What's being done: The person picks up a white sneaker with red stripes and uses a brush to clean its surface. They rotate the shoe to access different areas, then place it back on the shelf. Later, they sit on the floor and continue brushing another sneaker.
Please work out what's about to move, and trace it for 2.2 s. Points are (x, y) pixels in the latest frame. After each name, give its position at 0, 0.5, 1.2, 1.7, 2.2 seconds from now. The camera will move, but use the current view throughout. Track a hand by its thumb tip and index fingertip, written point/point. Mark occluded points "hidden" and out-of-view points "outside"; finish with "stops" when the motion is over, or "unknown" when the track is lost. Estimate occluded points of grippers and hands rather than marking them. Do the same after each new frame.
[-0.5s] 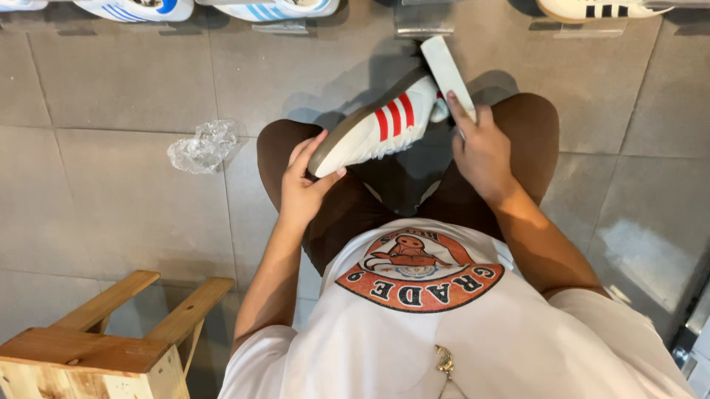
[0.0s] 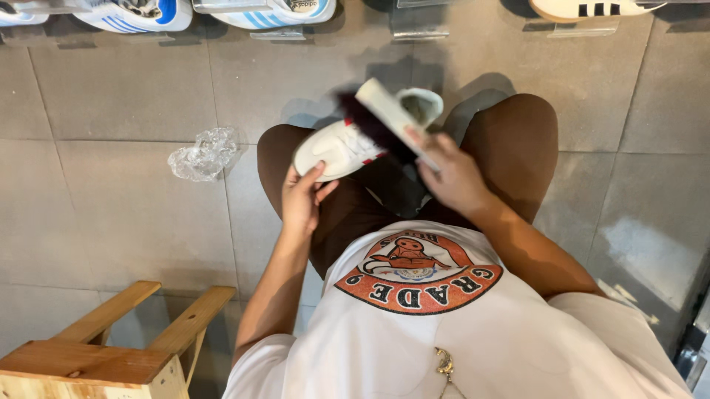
white sneaker with red stripes: (361, 137) (333, 119) (301, 119) (295, 129) (330, 127)
white brush with dark bristles: (394, 122) (429, 100) outside (421, 58) (407, 65)
left hand: (324, 168)/(312, 158) (270, 155)/(283, 159) (275, 175)/(269, 174) (282, 182)/(269, 184) (285, 159)/(280, 152)
right hand: (417, 168)/(414, 154) (429, 150)/(437, 108) (470, 21)/outside (456, 55)/(424, 40) (431, 72)/(422, 60)

